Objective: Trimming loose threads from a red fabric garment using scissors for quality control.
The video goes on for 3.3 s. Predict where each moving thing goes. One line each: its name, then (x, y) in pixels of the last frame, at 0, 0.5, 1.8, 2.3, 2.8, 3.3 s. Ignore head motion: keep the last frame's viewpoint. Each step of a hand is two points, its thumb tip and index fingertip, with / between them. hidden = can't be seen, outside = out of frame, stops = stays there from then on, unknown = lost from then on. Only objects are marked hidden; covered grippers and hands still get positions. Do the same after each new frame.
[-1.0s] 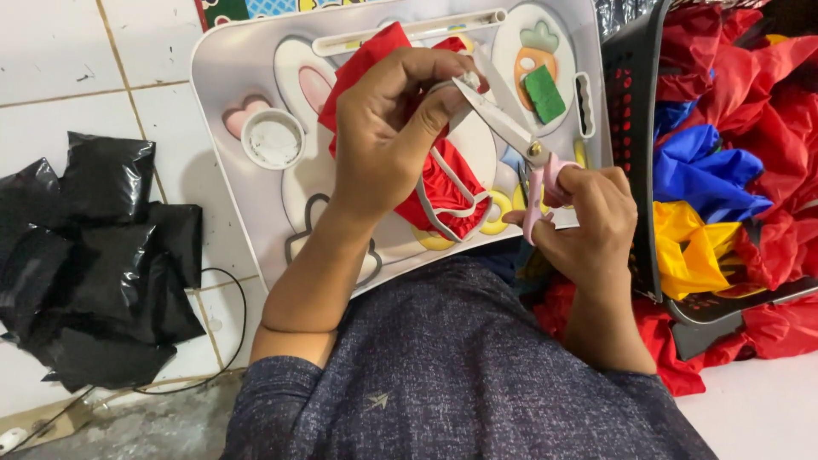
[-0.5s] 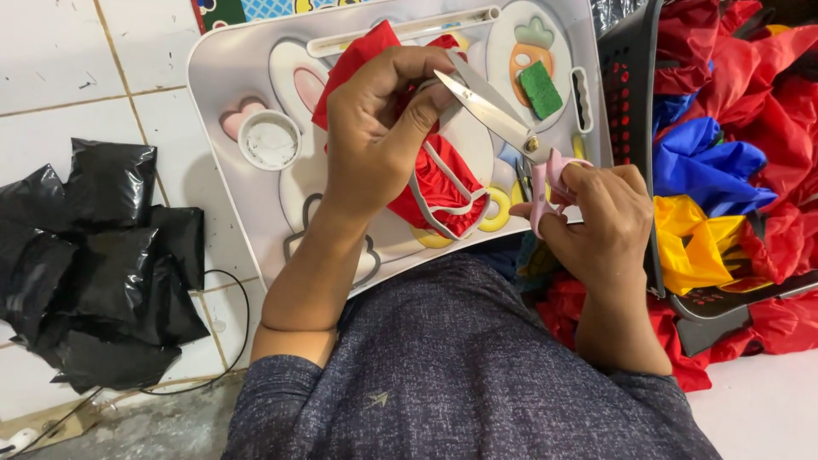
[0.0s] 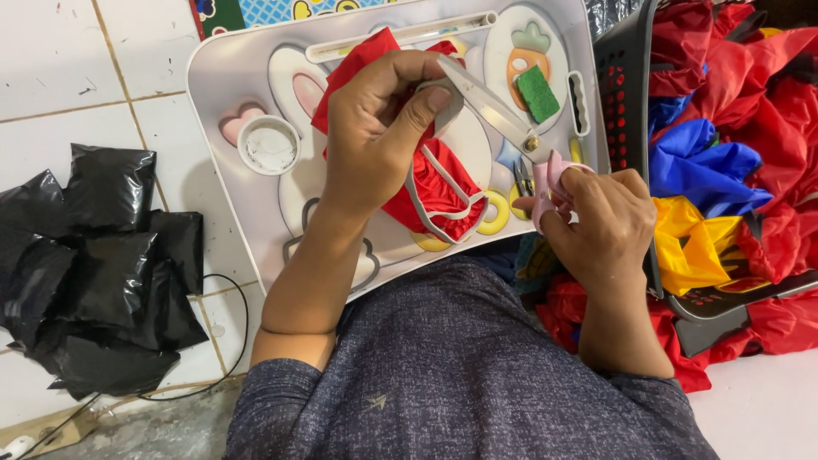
red fabric garment with white trim: (422, 156) (424, 155) (525, 117) (544, 116) (555, 114) (493, 122)
pink-handled scissors: (532, 146) (534, 145) (556, 140) (645, 131) stops
left hand: (444, 90)/(451, 81) (444, 87)/(455, 68) (496, 96)/(500, 124) (509, 105)/(528, 129) (535, 140)/(528, 158) (546, 186)/(532, 171)
right hand: (530, 182)/(567, 195) (518, 185)/(568, 192) (570, 187)/(572, 170) (687, 369)/(670, 348) (586, 177)/(588, 170) (547, 131)/(563, 135)

